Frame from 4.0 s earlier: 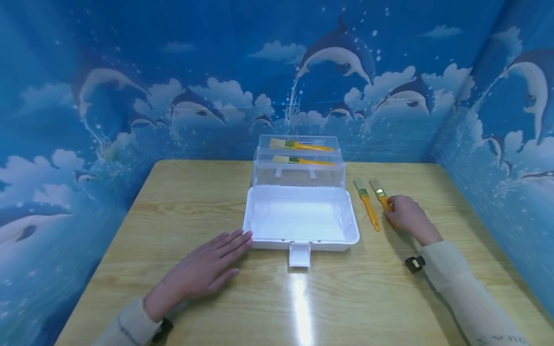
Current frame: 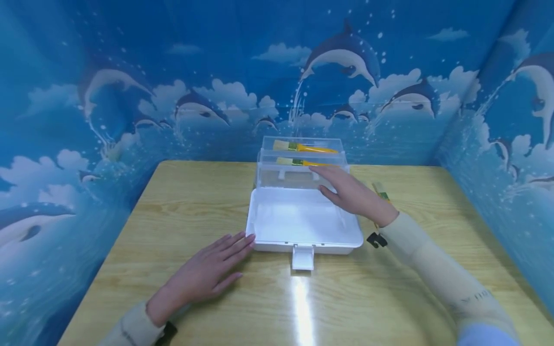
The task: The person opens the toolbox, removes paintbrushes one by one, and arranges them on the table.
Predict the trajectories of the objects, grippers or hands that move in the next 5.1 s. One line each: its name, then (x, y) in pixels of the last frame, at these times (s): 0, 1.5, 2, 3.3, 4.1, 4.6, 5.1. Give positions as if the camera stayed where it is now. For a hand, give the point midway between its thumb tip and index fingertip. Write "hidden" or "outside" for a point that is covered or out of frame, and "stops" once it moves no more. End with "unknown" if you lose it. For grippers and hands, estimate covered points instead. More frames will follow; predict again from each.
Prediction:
right hand: (312, 179) (311, 164) (311, 163) (312, 162) (310, 158) (310, 159) (314, 163)

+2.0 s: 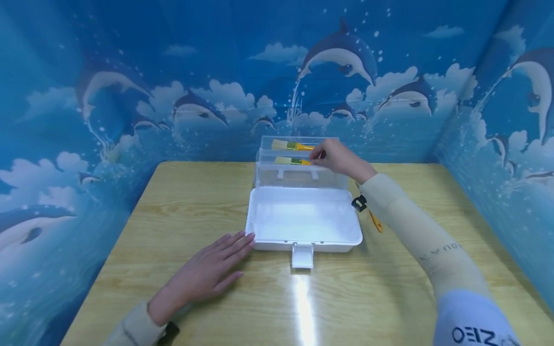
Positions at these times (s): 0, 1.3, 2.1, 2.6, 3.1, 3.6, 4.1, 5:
narrow orange-handled paintbrush: (305, 162) (306, 158) (305, 157) (305, 155) (308, 158) (317, 160) (323, 166) (339, 178)
right hand: (310, 162) (310, 161) (308, 158) (309, 158) (313, 162) (322, 163) (327, 170) (343, 181)

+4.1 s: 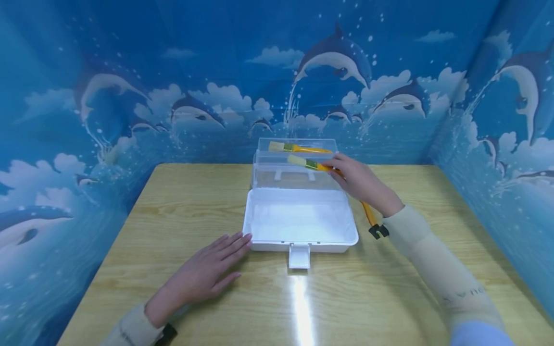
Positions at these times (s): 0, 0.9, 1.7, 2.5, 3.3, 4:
narrow orange-handled paintbrush: (319, 167) (334, 179) (349, 188) (359, 196) (368, 196) (373, 192)
right hand: (323, 171) (339, 182) (352, 192) (362, 199) (371, 199) (375, 194)

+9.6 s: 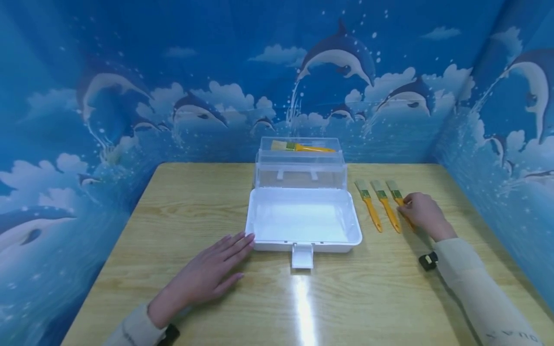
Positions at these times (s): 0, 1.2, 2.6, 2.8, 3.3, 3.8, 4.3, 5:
right hand: (402, 206) (405, 200) (374, 197) (368, 197) (354, 194) (342, 188) (332, 179) (322, 166)

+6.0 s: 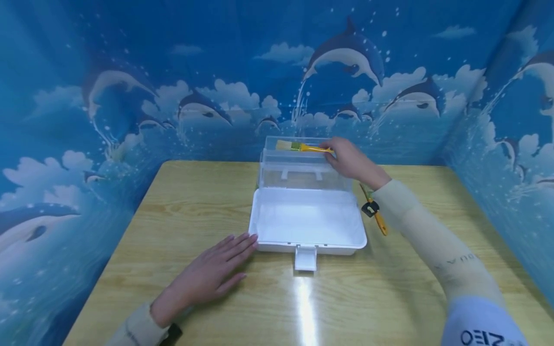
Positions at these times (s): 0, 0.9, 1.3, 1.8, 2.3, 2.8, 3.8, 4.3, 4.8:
orange-handled paintbrush: (307, 148) (307, 148) (307, 148) (308, 148) (309, 147) (310, 144) (313, 138) (318, 137) (320, 141)
right hand: (319, 152) (316, 145) (312, 146) (311, 148) (312, 149) (311, 146) (317, 141) (322, 141) (325, 145)

